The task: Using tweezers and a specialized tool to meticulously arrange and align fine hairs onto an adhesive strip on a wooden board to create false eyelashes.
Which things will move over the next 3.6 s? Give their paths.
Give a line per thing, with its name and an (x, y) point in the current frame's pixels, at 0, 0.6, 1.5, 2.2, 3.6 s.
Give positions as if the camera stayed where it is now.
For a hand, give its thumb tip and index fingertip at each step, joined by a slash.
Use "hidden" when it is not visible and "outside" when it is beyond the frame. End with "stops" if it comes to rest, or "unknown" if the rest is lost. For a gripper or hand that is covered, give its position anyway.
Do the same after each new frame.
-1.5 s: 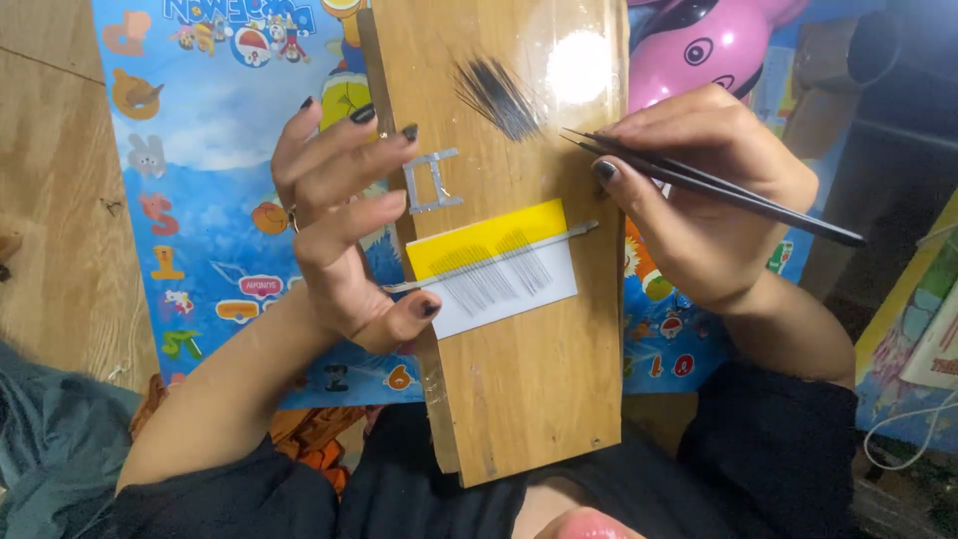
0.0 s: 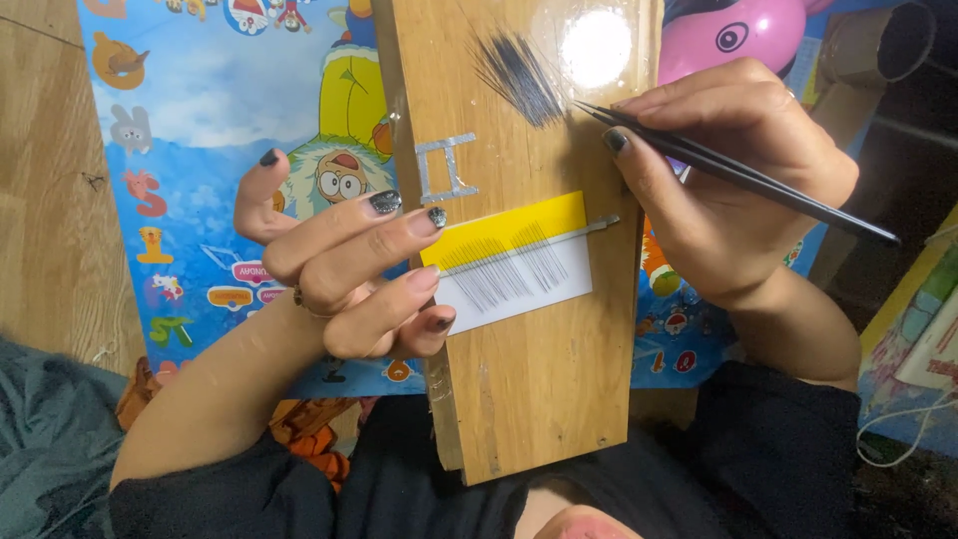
black tweezers: (738, 174) (738, 170) (772, 265) (746, 235) (723, 295)
left hand: (419, 324)/(417, 284) (429, 312)/(424, 278) (438, 324)/(420, 266) (441, 363)/(425, 305) (534, 281)/(504, 233)
right hand: (624, 121)/(655, 119) (628, 115)/(662, 122) (600, 208)/(633, 211) (545, 201)/(576, 224) (626, 302)/(647, 281)

